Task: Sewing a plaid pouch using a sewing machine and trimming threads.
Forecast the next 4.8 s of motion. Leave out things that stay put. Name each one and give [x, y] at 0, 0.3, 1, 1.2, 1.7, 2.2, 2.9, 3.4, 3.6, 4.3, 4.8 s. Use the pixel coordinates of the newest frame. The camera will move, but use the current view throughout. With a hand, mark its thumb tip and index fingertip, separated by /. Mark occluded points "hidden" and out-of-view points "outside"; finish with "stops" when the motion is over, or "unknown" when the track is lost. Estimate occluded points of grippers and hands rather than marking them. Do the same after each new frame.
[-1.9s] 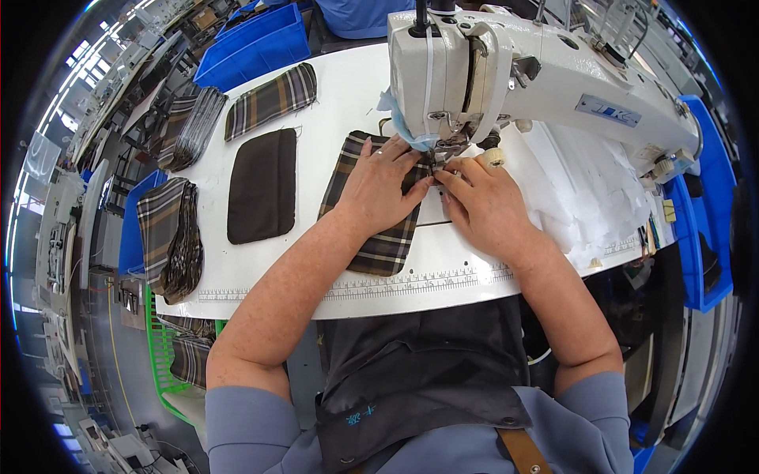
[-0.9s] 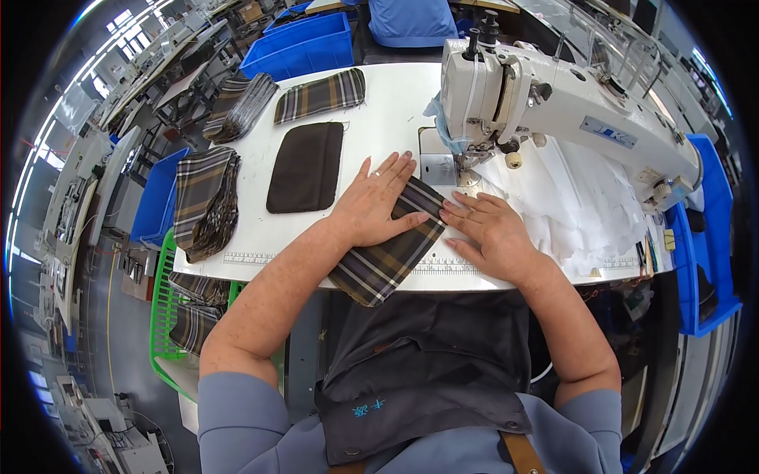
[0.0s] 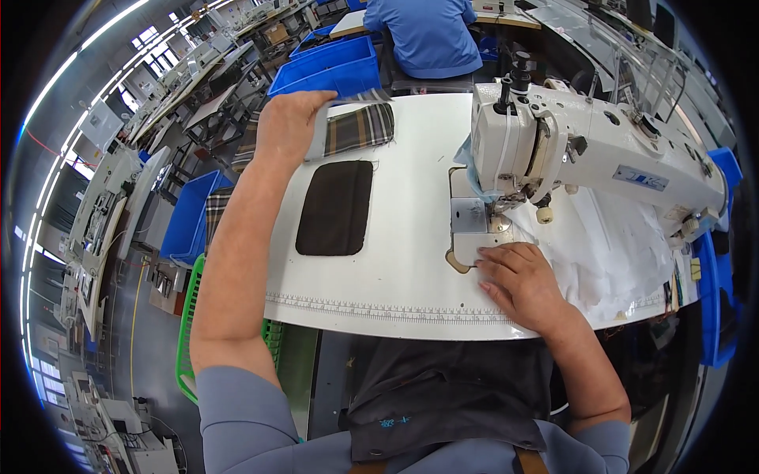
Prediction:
plaid fabric pouch panel: [338, 103] [348, 128] stops
dark brown fabric pouch panel: [334, 209] [334, 209] [334, 209] [335, 217] [438, 298] [452, 339] [459, 335] stops
left hand: [321, 112]/[337, 100] [359, 158]/[354, 141] [380, 258]/[369, 228] [365, 276]/[359, 246] [468, 348]/[466, 319] [487, 354]/[495, 317] [495, 354]/[498, 325] [499, 335]/[497, 326] [499, 333]/[494, 329] [501, 321]/[492, 323] [502, 325]/[494, 323]
right hand: [486, 286]/[484, 266] [486, 283]/[483, 264] [492, 281]/[488, 268] [495, 283]/[491, 272] [498, 355]/[498, 346] [505, 347]/[494, 355] [508, 345]/[511, 343] [517, 341]/[518, 339] [521, 339]/[521, 336] [532, 334]/[529, 333] [520, 333]/[512, 341]

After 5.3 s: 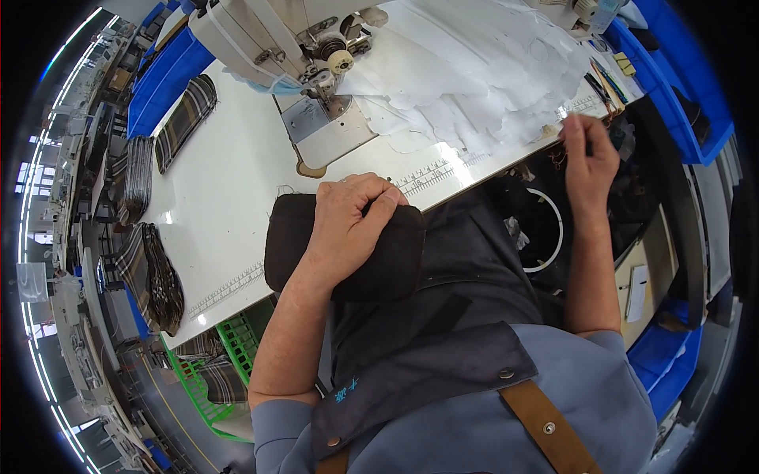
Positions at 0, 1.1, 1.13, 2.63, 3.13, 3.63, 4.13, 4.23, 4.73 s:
dark brown fabric pouch panel: [345, 246] [322, 244] [321, 242] [340, 240] stops
black thread snips: [596, 88] [614, 114] [610, 119] [390, 192] [389, 196] [390, 193] [390, 191] [395, 187] [393, 195]
left hand: [399, 201]/[393, 206] [346, 189]/[340, 190] [342, 185]/[337, 186] [347, 185]/[349, 184] [348, 187]/[351, 183] [357, 194]/[354, 190] stops
right hand: [565, 119]/[562, 121] [609, 116]/[606, 115] [602, 123]/[598, 120] [397, 210]/[389, 156] [395, 211]/[387, 158] [393, 210]/[387, 157] [394, 211]/[385, 169] [398, 208]/[391, 163] [400, 214]/[392, 165]

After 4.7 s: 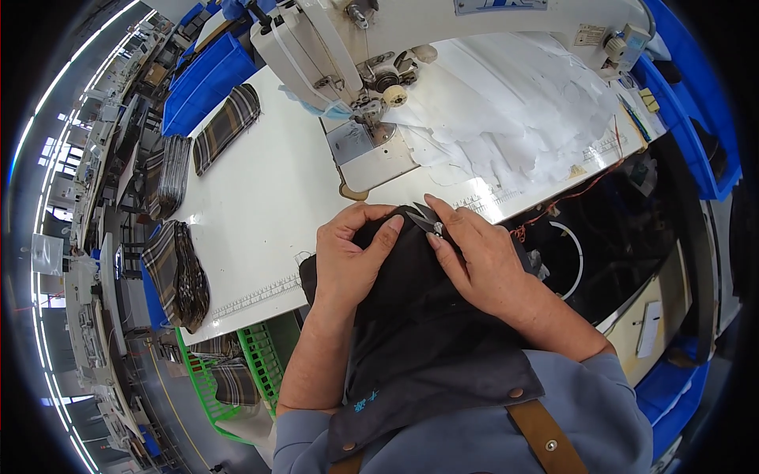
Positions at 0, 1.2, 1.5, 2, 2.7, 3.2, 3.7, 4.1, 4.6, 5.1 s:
black thread snips: [433, 225] [431, 225] [434, 221] [439, 216] [448, 215] [438, 229] [437, 232] [471, 211] [449, 249] [484, 229]
left hand: [398, 221]/[395, 213] [396, 221]/[392, 213] [395, 222]/[393, 214] [401, 223]/[398, 215] [402, 223]/[398, 215] [411, 235]/[410, 227] [411, 241]/[411, 230] [413, 238]/[410, 231] [418, 247]/[417, 236] [414, 236]/[407, 232]

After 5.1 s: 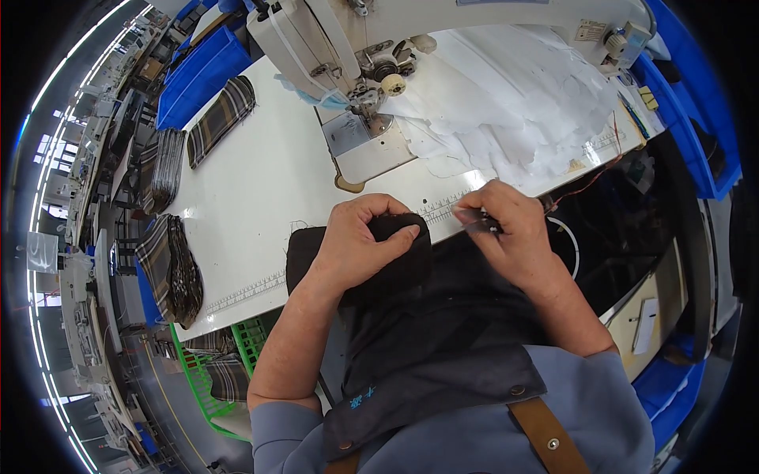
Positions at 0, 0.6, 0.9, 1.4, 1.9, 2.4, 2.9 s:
dark brown fabric pouch panel: [359, 261] [310, 205] [305, 228] [307, 230] [307, 205] [309, 191] [307, 191]
black thread snips: [483, 223] [438, 263] [425, 264] [425, 274] [424, 260] [427, 238] [425, 228]
left hand: [412, 228]/[404, 225] [376, 230]/[373, 205] [387, 269]/[381, 232] [374, 278]/[383, 258] [370, 242]/[376, 222] [370, 229]/[372, 216] [369, 231]/[368, 218]
right hand: [468, 223]/[466, 202] [433, 250]/[414, 230] [423, 254]/[399, 227] [425, 263]/[395, 245] [427, 252]/[401, 232] [428, 238]/[397, 207] [430, 229]/[397, 196]

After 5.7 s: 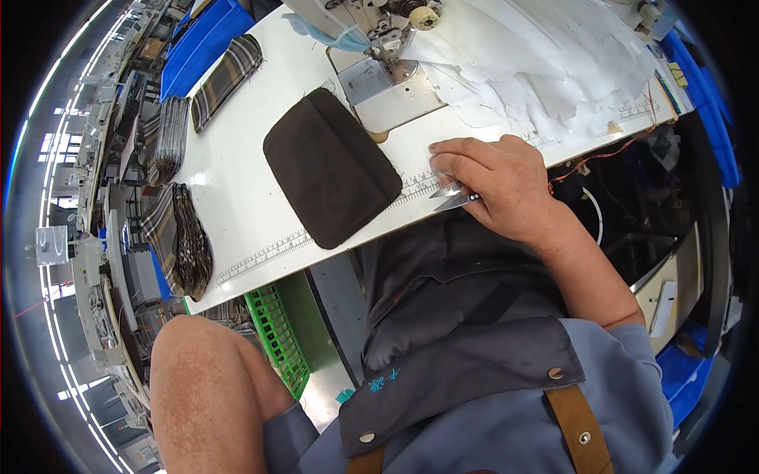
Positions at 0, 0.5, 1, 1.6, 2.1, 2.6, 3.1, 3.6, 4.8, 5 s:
dark brown fabric pouch panel: [331, 167] [331, 167] [331, 167] [330, 101] [332, 75] [332, 68] [331, 71] [328, 71] [324, 117] [325, 120]
black thread snips: [461, 197] [456, 199] [451, 202] [438, 134] [434, 109] stops
right hand: [461, 183]/[445, 165] [455, 188]/[441, 166] [453, 195]/[431, 171] [442, 129]/[421, 116] [442, 111]/[413, 88] [443, 118]/[406, 86] [433, 117]/[409, 84] [437, 119]/[404, 81] [433, 116]/[406, 79] [430, 117]/[407, 78]

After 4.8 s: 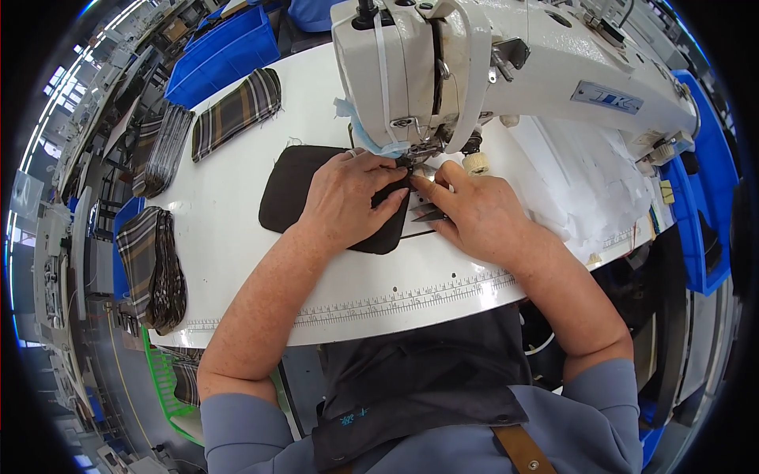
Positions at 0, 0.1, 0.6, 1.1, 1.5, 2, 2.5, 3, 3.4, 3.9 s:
dark brown fabric pouch panel: [334, 198] [335, 201] [336, 199] [332, 209] [344, 311] [337, 306] stops
black thread snips: [440, 212] [440, 214] [438, 212] [436, 210] [444, 207] [455, 259] [443, 257] [448, 246] [444, 236] [438, 239]
left hand: [397, 191]/[399, 174] [398, 196]/[400, 175] [398, 184]/[393, 167] [391, 198]/[387, 172] [406, 314]/[399, 280] [408, 309]/[391, 281] stops

